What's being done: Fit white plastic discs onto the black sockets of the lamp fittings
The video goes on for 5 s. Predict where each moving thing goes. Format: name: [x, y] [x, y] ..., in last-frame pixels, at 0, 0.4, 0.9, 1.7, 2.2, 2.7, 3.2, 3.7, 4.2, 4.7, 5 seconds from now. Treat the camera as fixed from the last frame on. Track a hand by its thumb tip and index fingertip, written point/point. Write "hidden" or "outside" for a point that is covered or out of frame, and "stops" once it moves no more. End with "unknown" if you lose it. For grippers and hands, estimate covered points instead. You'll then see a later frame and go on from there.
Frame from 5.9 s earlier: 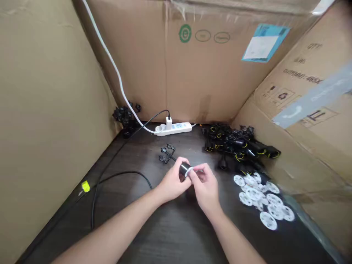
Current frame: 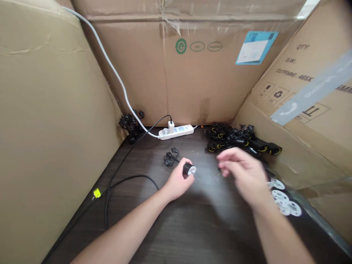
right hand: [218, 159]/[214, 156] [198, 171]/[197, 175] [197, 170]/[199, 177] [197, 172]/[198, 176] [198, 172]/[199, 174] [197, 171]/[196, 172] [197, 173]/[197, 177] [196, 172]/[196, 175] [197, 171]/[195, 172] [194, 172]/[197, 173] [195, 172]/[198, 173]

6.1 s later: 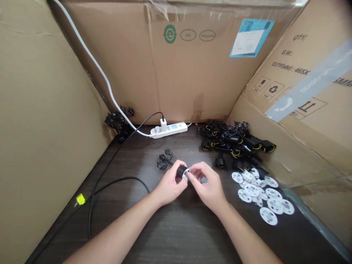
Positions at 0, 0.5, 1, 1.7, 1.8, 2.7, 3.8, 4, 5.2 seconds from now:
right hand: [190, 173]/[190, 175] [187, 175]/[187, 173] [187, 176]/[187, 179] [186, 174]/[187, 181] [186, 174]/[187, 177] [187, 173]/[189, 177] [186, 173]/[188, 180] [186, 173]/[189, 180] [187, 175]/[191, 184]

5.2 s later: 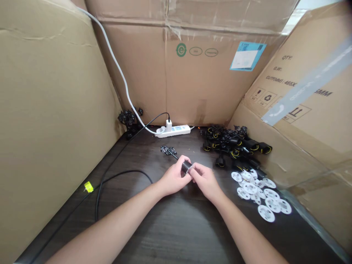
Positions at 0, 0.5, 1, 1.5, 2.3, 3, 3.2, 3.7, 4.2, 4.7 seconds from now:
right hand: [189, 169]/[193, 178] [191, 170]/[193, 179] [189, 170]/[193, 176] [189, 170]/[192, 176] [192, 169]/[192, 169] [192, 168]/[194, 171] stops

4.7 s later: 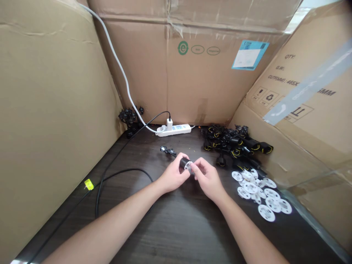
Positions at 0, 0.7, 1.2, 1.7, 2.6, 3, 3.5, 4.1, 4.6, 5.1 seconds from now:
right hand: [191, 164]/[194, 172] [191, 165]/[192, 167] [190, 164]/[192, 169] [188, 166]/[193, 168] [194, 165]/[190, 162] [194, 165]/[189, 162] [193, 164]/[191, 162] [195, 166]/[189, 163] [194, 165]/[191, 164] [193, 167]/[192, 165]

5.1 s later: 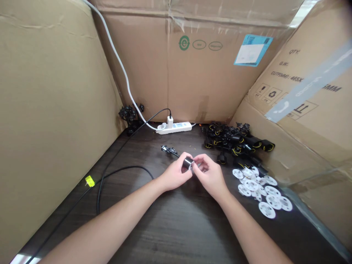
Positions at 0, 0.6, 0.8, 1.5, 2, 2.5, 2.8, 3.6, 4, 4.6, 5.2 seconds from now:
right hand: [193, 164]/[193, 163] [192, 165]/[193, 162] [191, 165]/[195, 163] [189, 166]/[191, 169] [190, 164]/[193, 174] [191, 165]/[194, 176] [191, 165]/[195, 176] [192, 163]/[196, 169] [191, 164]/[195, 169] [194, 163]/[198, 170] [192, 163]/[195, 167]

